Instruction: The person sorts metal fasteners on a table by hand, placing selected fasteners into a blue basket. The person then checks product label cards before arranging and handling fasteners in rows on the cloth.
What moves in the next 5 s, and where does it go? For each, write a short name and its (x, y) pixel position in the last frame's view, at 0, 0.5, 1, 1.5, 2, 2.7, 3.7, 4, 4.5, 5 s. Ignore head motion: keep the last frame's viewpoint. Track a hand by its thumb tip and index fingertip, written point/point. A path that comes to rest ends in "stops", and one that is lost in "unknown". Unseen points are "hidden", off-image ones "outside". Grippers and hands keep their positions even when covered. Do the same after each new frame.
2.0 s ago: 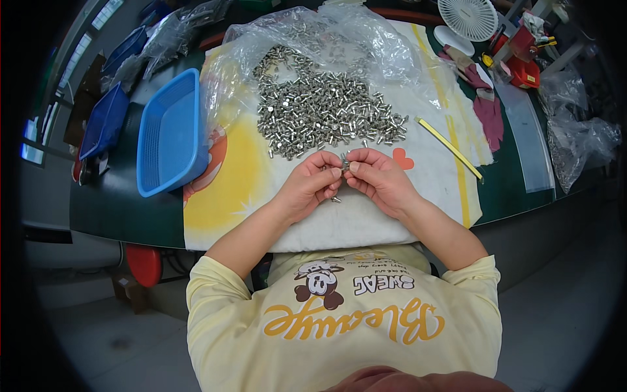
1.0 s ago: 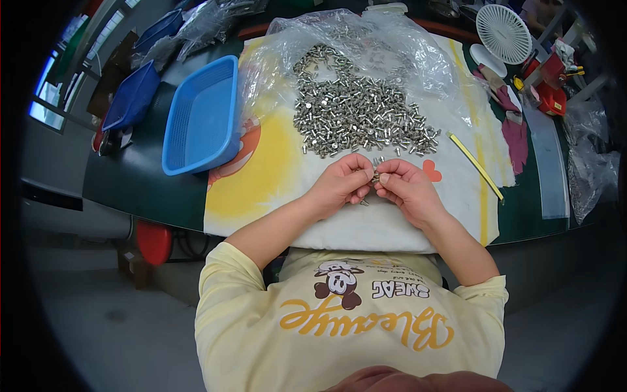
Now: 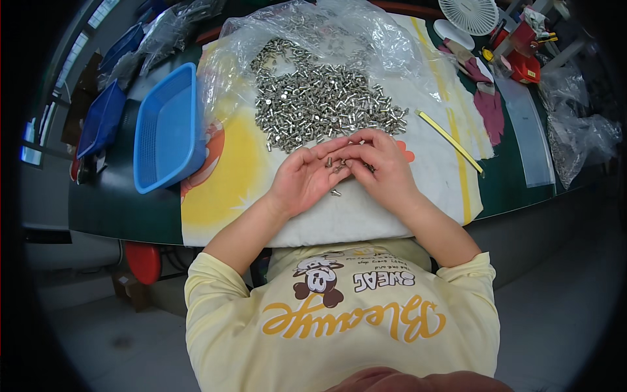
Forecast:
small bunch of metal fasteners: (368, 167) (363, 168) hidden hidden hidden hidden (355, 156) stops
left hand: (315, 152)/(348, 139) (329, 160)/(351, 146) (340, 169)/(353, 156) (324, 160)/(348, 144) (328, 160)/(355, 144) (340, 165)/(356, 149) (361, 188)/(361, 181) (365, 186)/(363, 181) (351, 179)/(348, 178) (161, 113)/(172, 113)
right hand: (351, 165)/(345, 156) (345, 172)/(345, 163) (345, 173)/(344, 163) (345, 174)/(342, 163) (346, 173)/(343, 162) (345, 171)/(342, 164) (372, 150)/(363, 125) (376, 152)/(365, 125) (369, 154)/(362, 125) (363, 153)/(361, 126)

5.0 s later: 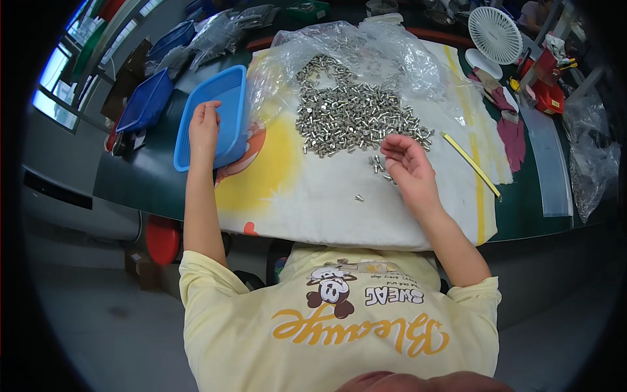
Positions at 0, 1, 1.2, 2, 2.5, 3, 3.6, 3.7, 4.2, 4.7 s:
small bunch of metal fasteners: (380, 168) (390, 171) (379, 173) (376, 191) (361, 204) (361, 204) (360, 205) (360, 206) (358, 204) (354, 202)
left hand: (210, 103)/(220, 106) (318, 210)/(320, 186) (361, 193)/(367, 173) (359, 200)/(363, 186) (351, 213)/(360, 186) (346, 215)/(350, 197) (351, 216)/(359, 183) (350, 216)/(359, 183) (351, 217)/(362, 185) (332, 207)/(348, 181)
right hand: (388, 163)/(388, 139) (403, 189)/(403, 169) (386, 185)/(384, 167) (389, 201)/(387, 191) (380, 213)/(371, 197) (371, 215)/(369, 200) (370, 219)/(372, 208) (370, 219)/(372, 209) (373, 218)/(373, 206) (370, 218)/(366, 204)

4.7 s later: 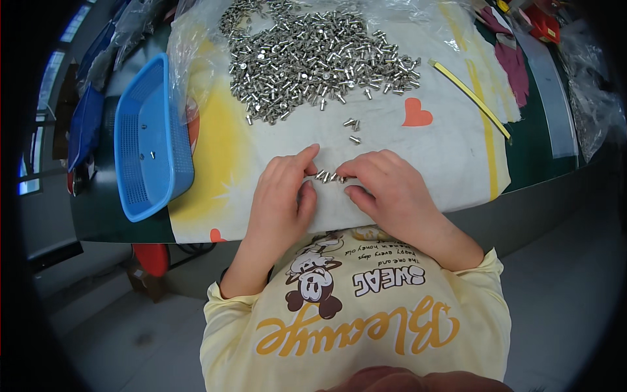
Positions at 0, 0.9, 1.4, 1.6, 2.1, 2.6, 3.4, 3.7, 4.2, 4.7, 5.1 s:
small bunch of metal fasteners: (330, 176) (342, 181) (345, 177) (345, 176) (341, 174) (340, 171) (346, 177) (346, 178) (349, 180) stops
left hand: (304, 186)/(317, 149) (333, 195)/(340, 149) (325, 196)/(334, 148) (332, 196)/(339, 149) (330, 192)/(337, 149) (335, 186)/(334, 145) (340, 190)/(336, 147) (339, 191)/(336, 146) (341, 193)/(338, 147) (343, 196)/(347, 156) (337, 189)/(342, 178)
right hand: (356, 191)/(347, 175) (368, 184)/(364, 174) (375, 182)/(370, 168) (372, 179)/(367, 169) (366, 180)/(363, 171) (362, 178)/(361, 168) (360, 181)/(360, 158) (362, 184)/(358, 164) (363, 187)/(357, 171) (364, 193)/(359, 179) (365, 197)/(356, 186)

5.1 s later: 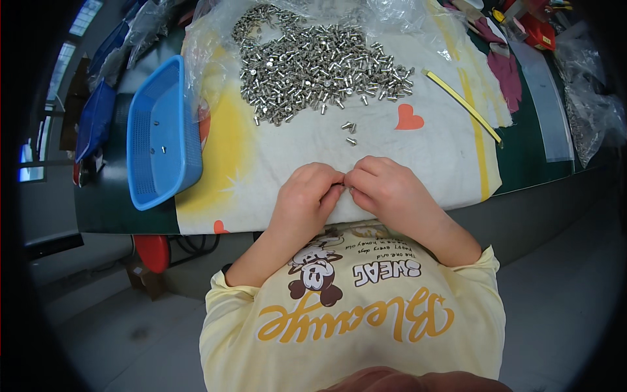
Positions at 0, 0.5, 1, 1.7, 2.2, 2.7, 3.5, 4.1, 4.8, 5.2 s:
clear plastic bag: (315, 12) (315, 12) (315, 12) (315, 12) (315, 12) (315, 12) outside outside (309, 6) (342, 24)
small bunch of metal fasteners: (346, 186) (345, 173) (348, 169) (227, 152) (161, 145) stops
left hand: (334, 188)/(339, 177) (328, 175)/(327, 167) (326, 162)/(342, 160) (170, 141)/(169, 132) (297, 140)/(286, 108) (321, 142)/(329, 115) (215, 8)/(238, 14) outside outside (273, 46)/(271, 46)
right hand: (360, 195)/(352, 184) (363, 173)/(357, 167) (362, 170)/(359, 165) (401, 151)/(400, 133) (353, 147)/(346, 107) (353, 136)/(339, 111) outside outside (374, 27)/(370, 11) (452, 57)/(451, 54)

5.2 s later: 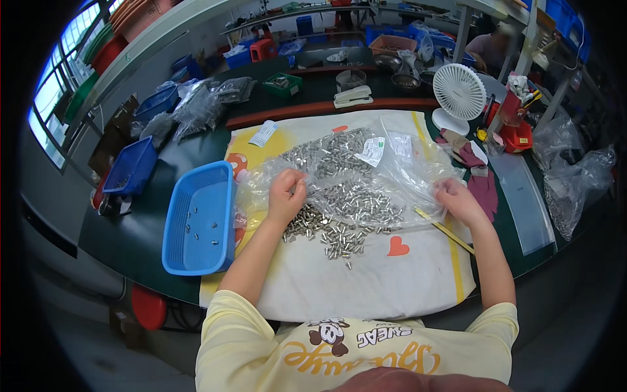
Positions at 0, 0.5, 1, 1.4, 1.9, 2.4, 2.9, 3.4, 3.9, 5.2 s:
clear plastic bag: (353, 174) (339, 175) (338, 164) (326, 160) (324, 125) (331, 126) stops
small bunch of metal fasteners: (344, 247) (344, 247) (344, 247) (344, 247) (344, 247) (344, 247) (344, 247) (339, 256) (342, 273) (347, 276)
left hand: (301, 180)/(299, 180) (314, 177)/(303, 161) (269, 135)/(269, 135) (258, 100)/(254, 93) (281, 159)/(281, 141) (317, 167)/(315, 158) (331, 237)/(327, 204) (335, 274)/(330, 244) (340, 281)/(340, 264) (332, 284)/(337, 276)
right hand: (434, 189)/(434, 186) (358, 135)/(371, 118) (360, 96)/(361, 96) (319, 222)/(303, 215) (355, 148)/(357, 132) (325, 180)/(327, 161) (338, 242)/(335, 208) (353, 272)/(349, 246) (351, 281)/(349, 272) (356, 283)/(353, 274)

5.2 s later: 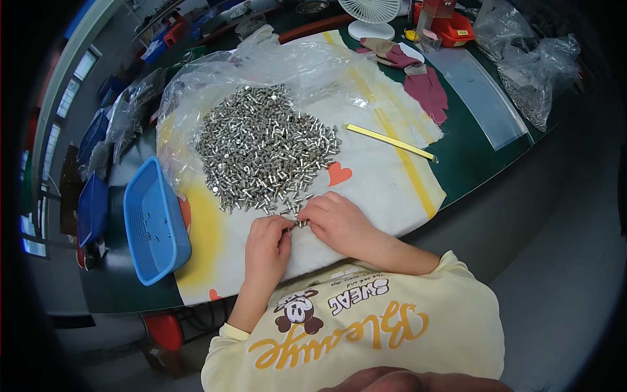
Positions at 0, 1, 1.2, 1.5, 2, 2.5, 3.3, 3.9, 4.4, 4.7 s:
clear plastic bag: (245, 76) (245, 76) (245, 76) (245, 76) (245, 76) (245, 76) (245, 76) (245, 76) (248, 95) (245, 91)
white and blue label card: hidden hidden hidden hidden hidden hidden (158, 102) (189, 132) (207, 134) (208, 136)
small bunch of metal fasteners: (298, 222) (300, 228) (298, 231) stops
left hand: (287, 236)/(288, 226) (292, 244)/(291, 228) (291, 244)/(289, 227) (299, 249)/(288, 226) (295, 248)/(287, 219) (196, 125)/(171, 121) (161, 110)/(159, 107) (175, 160)/(173, 143) (195, 171)/(192, 151) (194, 170)/(192, 151)
right hand: (311, 227)/(303, 219) (318, 228)/(314, 218) (312, 231)/(309, 222) (311, 241)/(303, 231) (318, 233)/(311, 225) (313, 240)/(308, 228) (313, 242)/(308, 230) (336, 85)/(347, 54) (292, 110)/(295, 98) (330, 77)/(345, 57)

